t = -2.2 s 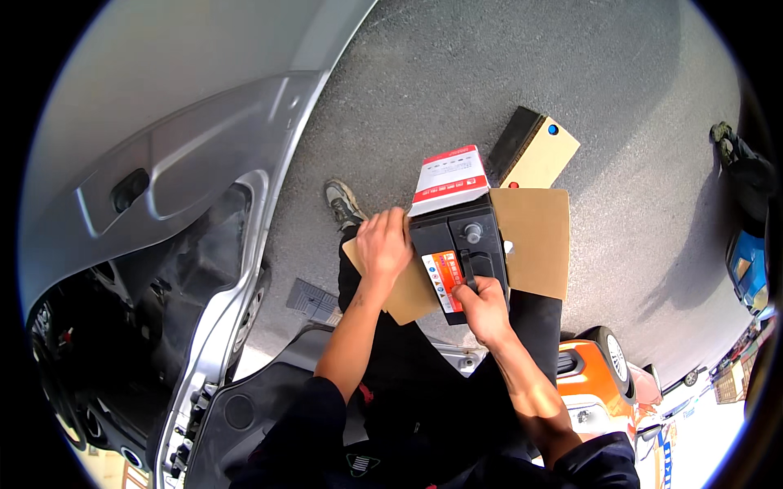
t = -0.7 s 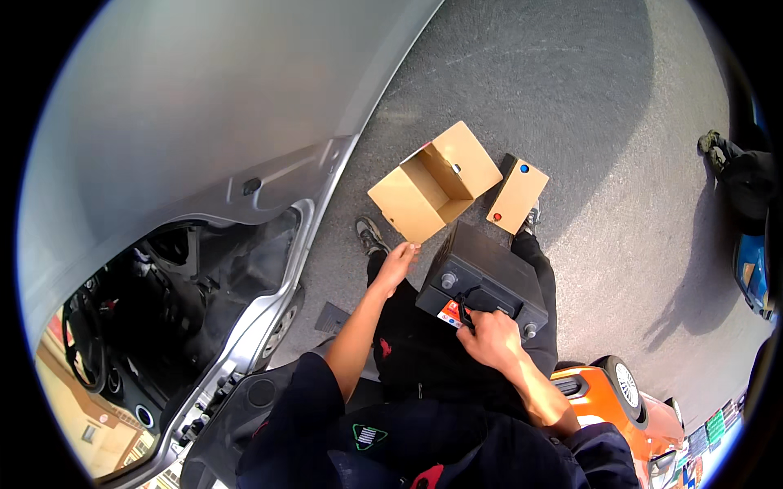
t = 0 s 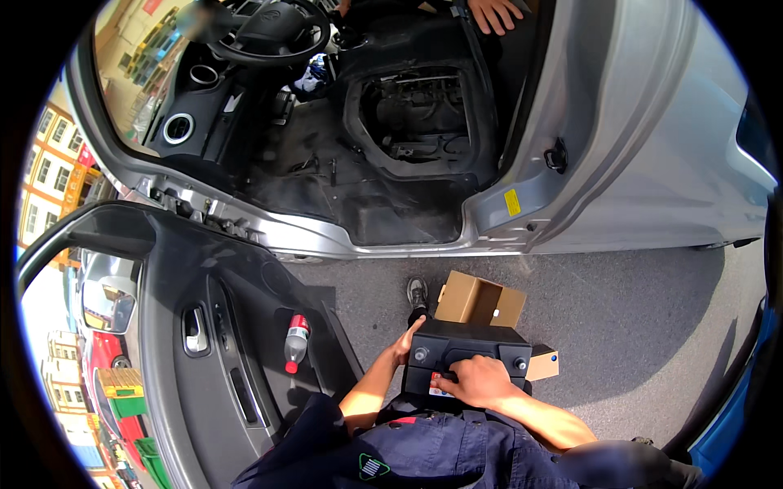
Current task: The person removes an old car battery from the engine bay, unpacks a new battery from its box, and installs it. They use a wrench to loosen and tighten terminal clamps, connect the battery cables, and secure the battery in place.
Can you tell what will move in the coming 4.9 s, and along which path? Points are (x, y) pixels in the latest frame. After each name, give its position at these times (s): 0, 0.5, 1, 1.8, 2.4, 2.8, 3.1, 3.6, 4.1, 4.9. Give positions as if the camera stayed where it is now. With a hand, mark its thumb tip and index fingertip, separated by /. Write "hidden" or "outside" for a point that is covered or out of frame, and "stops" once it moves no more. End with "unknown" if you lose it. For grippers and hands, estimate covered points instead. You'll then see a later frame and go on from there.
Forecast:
black car battery with orange label: (467, 357) (409, 291) (436, 202) (426, 143) (441, 164) (444, 182) (445, 197) (441, 201) (442, 196) (443, 190)
left hand: (424, 316)/(444, 332) (378, 235)/(387, 250) (413, 163)/(417, 154) (407, 171)/(413, 172) (402, 174)/(420, 165) (403, 176)/(423, 178) (400, 172)/(414, 171) (401, 167)/(407, 166) (401, 164)/(404, 164) (407, 172)/(410, 168)
right hand: (437, 384)/(460, 380) (367, 279)/(393, 292) (405, 171)/(420, 183) (403, 121)/(414, 127) (410, 145)/(426, 154) (422, 165)/(430, 156) (421, 179)/(432, 178) (423, 182)/(432, 185) (424, 181)/(432, 183) (421, 171)/(426, 162)

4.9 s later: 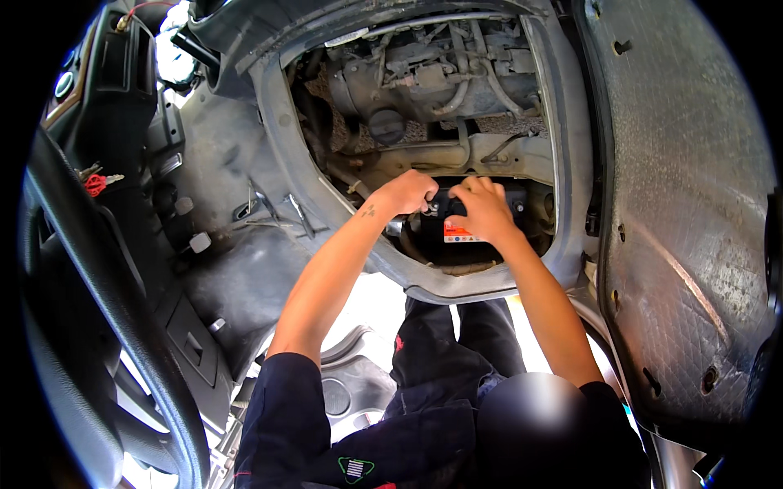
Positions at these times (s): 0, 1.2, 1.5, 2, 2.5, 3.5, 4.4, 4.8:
negative battery cable with metal clamp: (526, 134) (526, 134) (526, 134) (528, 133) (522, 156) (522, 207) stops
left hand: (424, 210)/(426, 201) (422, 214)/(430, 188) (458, 196)/(468, 180) (524, 138)/(526, 130) (522, 157)/(526, 154) (520, 207)/(530, 197) (483, 220)/(485, 181) (478, 210)/(488, 183)
right hand: (452, 219)/(455, 196) (436, 217)/(435, 190) (457, 240)/(462, 215) (519, 249)/(515, 240) (519, 249)/(516, 241) (528, 215)/(529, 218) (529, 219)/(508, 213) (522, 222)/(510, 215)

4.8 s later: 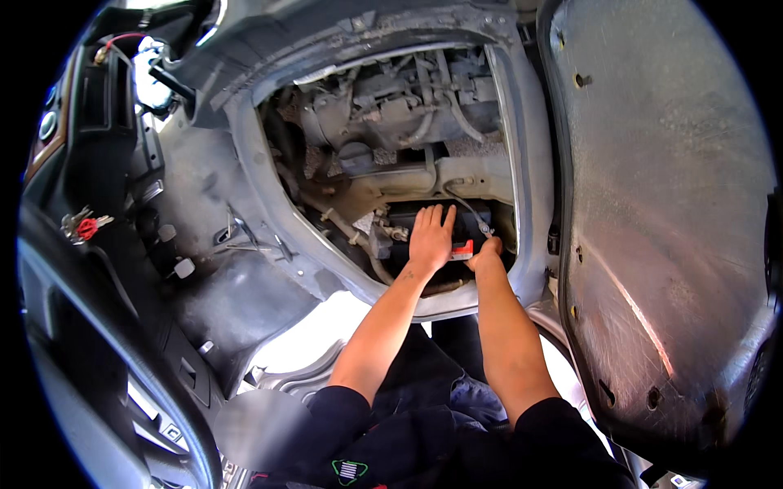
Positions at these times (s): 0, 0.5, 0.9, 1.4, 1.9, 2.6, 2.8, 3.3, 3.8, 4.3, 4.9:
ratchet wrench: (280, 244) (266, 232) (266, 236) (358, 274) (416, 210) (408, 216) (407, 218) (406, 219) (410, 213) stops
left hand: (442, 231)/(450, 205) (276, 234)/(275, 231) (268, 228)/(263, 232) (349, 275)/(360, 268) (377, 232)/(379, 199) (392, 226)/(383, 206) (384, 239)/(383, 209) (384, 242)/(390, 215) (389, 238)/(389, 212) (387, 239)/(392, 211) (393, 233)/(383, 213)
right hand: (486, 237)/(475, 230) (445, 250)/(454, 223) (432, 271)/(431, 248) (369, 302)/(366, 276) (403, 232)/(415, 222) (405, 236)/(407, 214) (402, 237)/(406, 216) (399, 238)/(405, 219) (402, 232)/(410, 214) (403, 234)/(407, 214) (404, 229)/(413, 221)

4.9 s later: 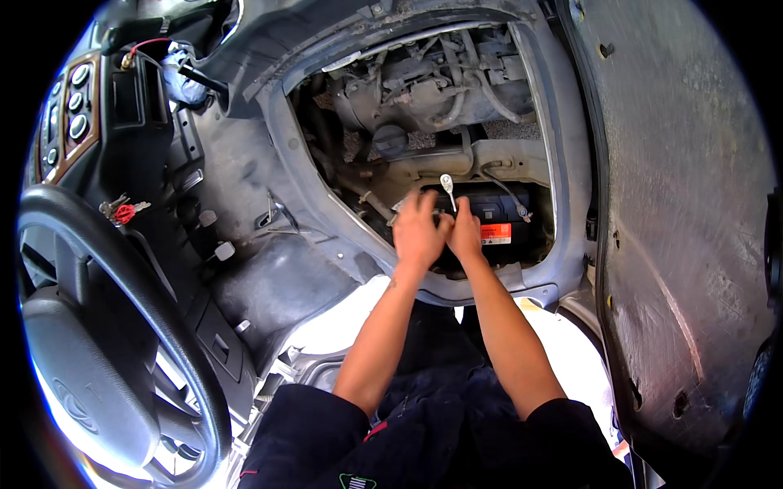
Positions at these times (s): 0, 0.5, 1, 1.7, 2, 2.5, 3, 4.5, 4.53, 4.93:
ratchet wrench: (451, 197) (446, 204) (443, 206) (463, 203) (458, 203) (443, 204) (459, 206) (442, 203) stops
left hand: (431, 216)/(420, 196) (420, 220)/(410, 186) (424, 224)/(423, 199) (437, 208)/(449, 179) (444, 209)/(452, 194) (443, 212)/(451, 203) (445, 213)/(456, 200) (441, 213)/(451, 200) stops
right hand: (442, 212)/(452, 204) (440, 215)/(447, 224) (439, 219)/(445, 223) (465, 207)/(465, 204) (462, 212)/(465, 208) (430, 205)/(447, 218) (444, 208)/(468, 224) (439, 209)/(446, 207) (428, 208)/(435, 203) (442, 223)/(440, 217)

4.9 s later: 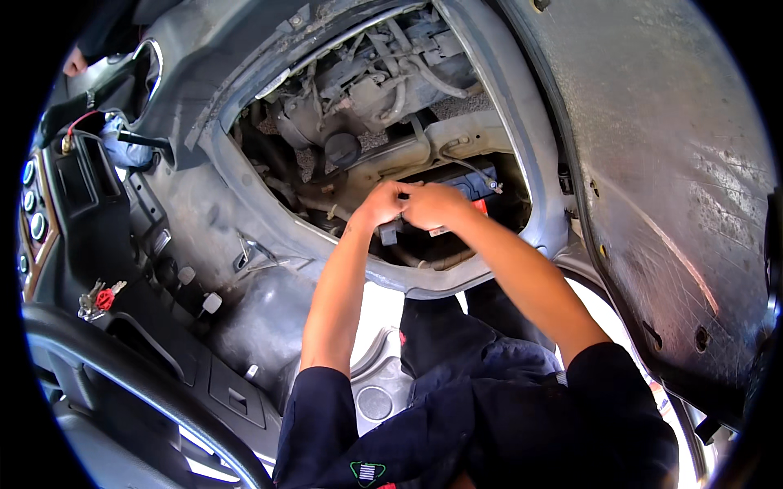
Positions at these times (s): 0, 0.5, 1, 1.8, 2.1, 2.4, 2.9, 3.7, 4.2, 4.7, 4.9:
ratchet wrench: (409, 197) (423, 196) (402, 201) (415, 203) (425, 197) (419, 197) (428, 194) (521, 191) (520, 182) (523, 192) (514, 177)
left hand: (412, 207)/(421, 193) (416, 205)/(429, 186) (411, 209)/(422, 192) (405, 208)/(422, 189) (405, 210)/(423, 190) (403, 207)/(422, 190) (408, 199)/(418, 189) (512, 190)/(520, 182) (511, 185)/(517, 173) (512, 194)/(520, 184) (514, 186)/(518, 180)
right hand: (418, 215)/(415, 209) (427, 209)/(433, 205) (405, 222)/(407, 216) (423, 216)/(428, 214) (441, 212)/(444, 210) (430, 211)/(435, 214) (443, 201)/(440, 196) (519, 200)/(524, 191) (517, 187)/(518, 177) (520, 202)/(525, 198) (492, 169)/(503, 174)

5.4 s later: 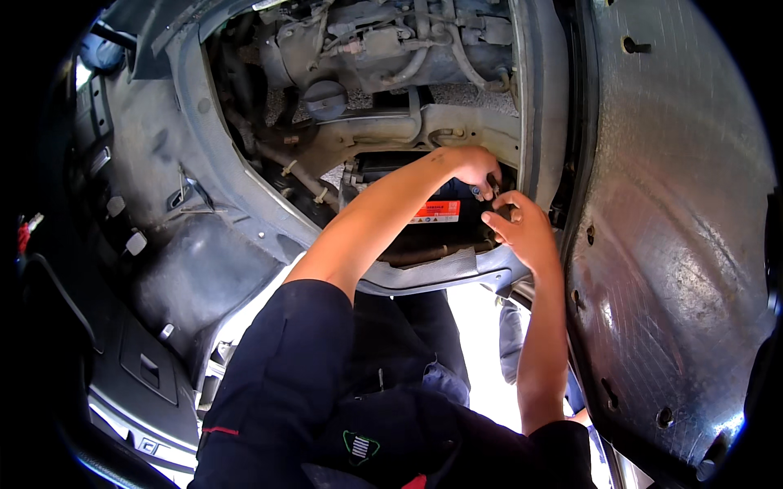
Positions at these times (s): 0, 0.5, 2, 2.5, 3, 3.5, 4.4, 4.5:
ratchet wrench: (498, 196) (509, 196) (445, 234) (446, 231) (449, 233) (446, 228) (492, 188) (488, 186)
left hand: (489, 200)/(494, 186) (468, 179)/(476, 167) (468, 178)/(464, 167) (474, 178)/(466, 166) (468, 180)/(460, 168) (469, 181)/(467, 166) (496, 179)/(496, 175) (500, 175)/(497, 172)
right hand: (488, 210)/(494, 207) (515, 184)/(519, 180) (478, 187)/(468, 200) (481, 185)/(474, 196) (477, 183)/(471, 198) (480, 183)/(469, 196) (500, 183)/(505, 177) (497, 178)/(503, 171)

